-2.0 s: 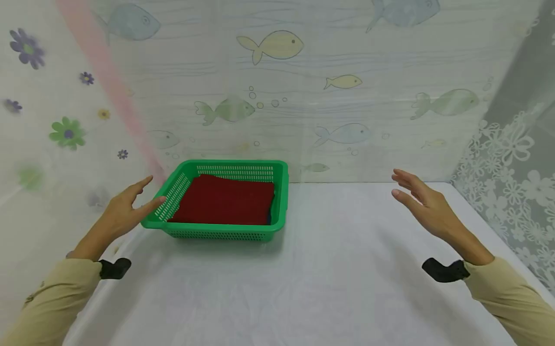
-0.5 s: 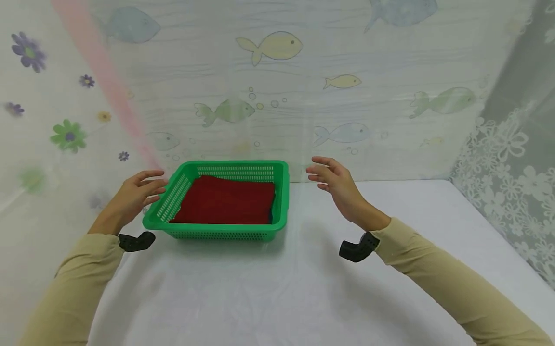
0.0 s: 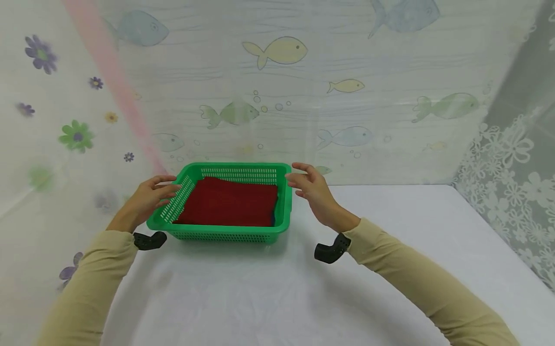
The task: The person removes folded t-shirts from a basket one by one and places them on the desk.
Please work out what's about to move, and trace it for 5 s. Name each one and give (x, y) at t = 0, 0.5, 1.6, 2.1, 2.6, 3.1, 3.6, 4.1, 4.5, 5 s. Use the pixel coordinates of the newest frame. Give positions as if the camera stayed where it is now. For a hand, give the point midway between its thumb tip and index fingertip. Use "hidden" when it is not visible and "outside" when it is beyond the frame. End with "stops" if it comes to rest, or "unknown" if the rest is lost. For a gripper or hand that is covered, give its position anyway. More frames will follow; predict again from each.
left hand: (177, 181) (183, 187) (193, 195) (196, 199) (196, 201) (195, 199) (196, 199) (196, 198) (195, 197) (195, 192)
right hand: (288, 170) (270, 181) (251, 197) (253, 199) (253, 200) (253, 199) (249, 199) (247, 201) (249, 198) (248, 193)

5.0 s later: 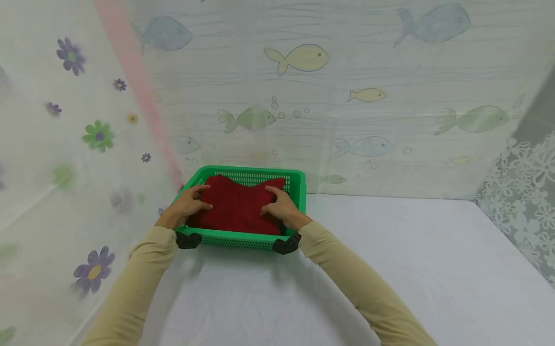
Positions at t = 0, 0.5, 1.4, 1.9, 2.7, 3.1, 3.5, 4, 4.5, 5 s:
folded red t-shirt: (238, 207) (237, 203) (238, 200) (243, 198) (261, 198) (272, 198) (282, 201) (295, 201) (308, 201) (323, 201)
left hand: (208, 195) (206, 191) (206, 185) (208, 183) (221, 182) (229, 183) (238, 185) (249, 183) (259, 184) (273, 184)
right hand: (261, 198) (261, 192) (267, 184) (273, 182) (290, 182) (300, 183) (312, 185) (328, 186) (343, 187) (357, 188)

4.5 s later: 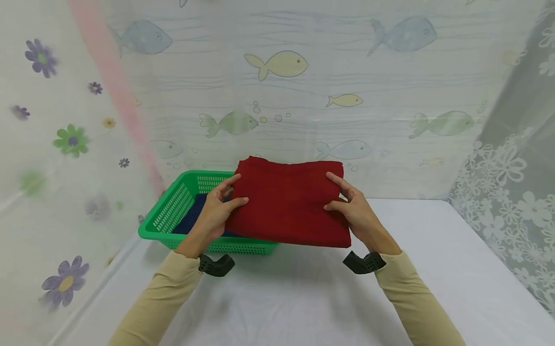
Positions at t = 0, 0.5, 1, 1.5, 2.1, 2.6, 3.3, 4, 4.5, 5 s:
folded red t-shirt: (290, 203) (303, 203) (319, 203) (336, 204) (355, 206) (367, 209) (374, 214) (380, 219) (380, 223) (378, 227)
left hand: (241, 187) (255, 187) (270, 187) (287, 188) (306, 190) (317, 194) (326, 200) (334, 207) (337, 212) (337, 217)
right hand: (323, 189) (337, 189) (352, 188) (369, 189) (389, 189) (399, 191) (404, 197) (408, 204) (408, 208) (405, 212)

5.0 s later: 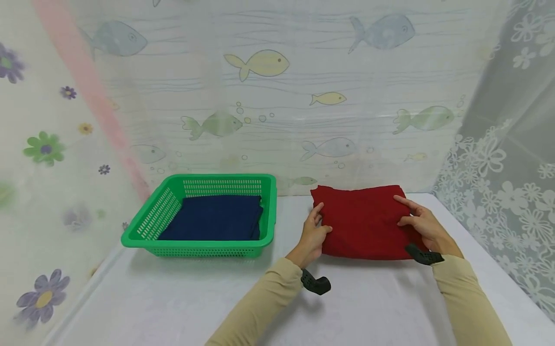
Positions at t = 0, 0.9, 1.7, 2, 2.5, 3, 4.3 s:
left hand: (325, 215) (321, 222) (320, 229) (319, 230) (317, 228) (314, 226) (318, 215)
right hand: (391, 207) (384, 212) (387, 222) (388, 222) (396, 220) (399, 217) (383, 206)

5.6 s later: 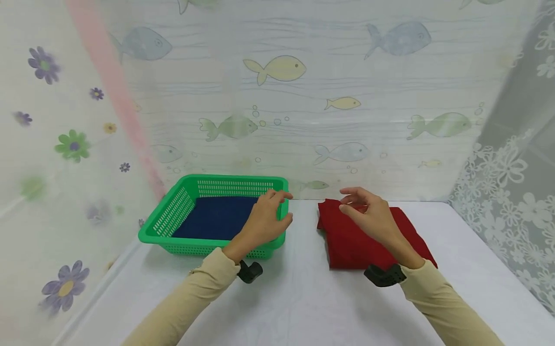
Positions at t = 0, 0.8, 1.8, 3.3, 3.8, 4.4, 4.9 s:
left hand: (290, 207) (256, 195) (217, 184) (201, 187) (197, 193) (197, 200) (198, 204)
right hand: (339, 199) (309, 191) (274, 190) (247, 199) (247, 204) stops

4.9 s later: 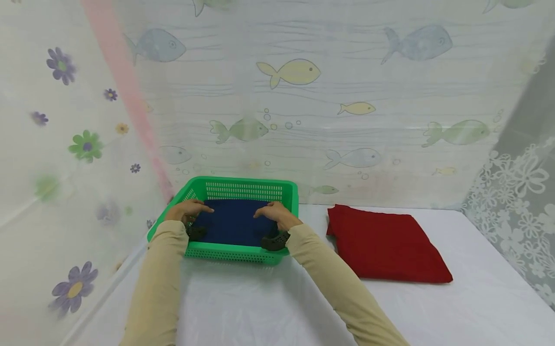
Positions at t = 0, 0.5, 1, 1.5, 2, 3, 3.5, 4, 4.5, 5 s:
folded navy blue t-shirt: (235, 223) (235, 223) (235, 223) (236, 223) (235, 223) (230, 219) (232, 214) (235, 208) (239, 202) (244, 202)
left hand: (207, 206) (206, 210) (207, 211) (208, 212) (207, 210) (205, 202) (204, 195) (206, 189) (207, 184) (209, 182)
right hand: (259, 209) (259, 212) (255, 215) (253, 217) (254, 216) (252, 212) (255, 205) (260, 197) (266, 189) (274, 186)

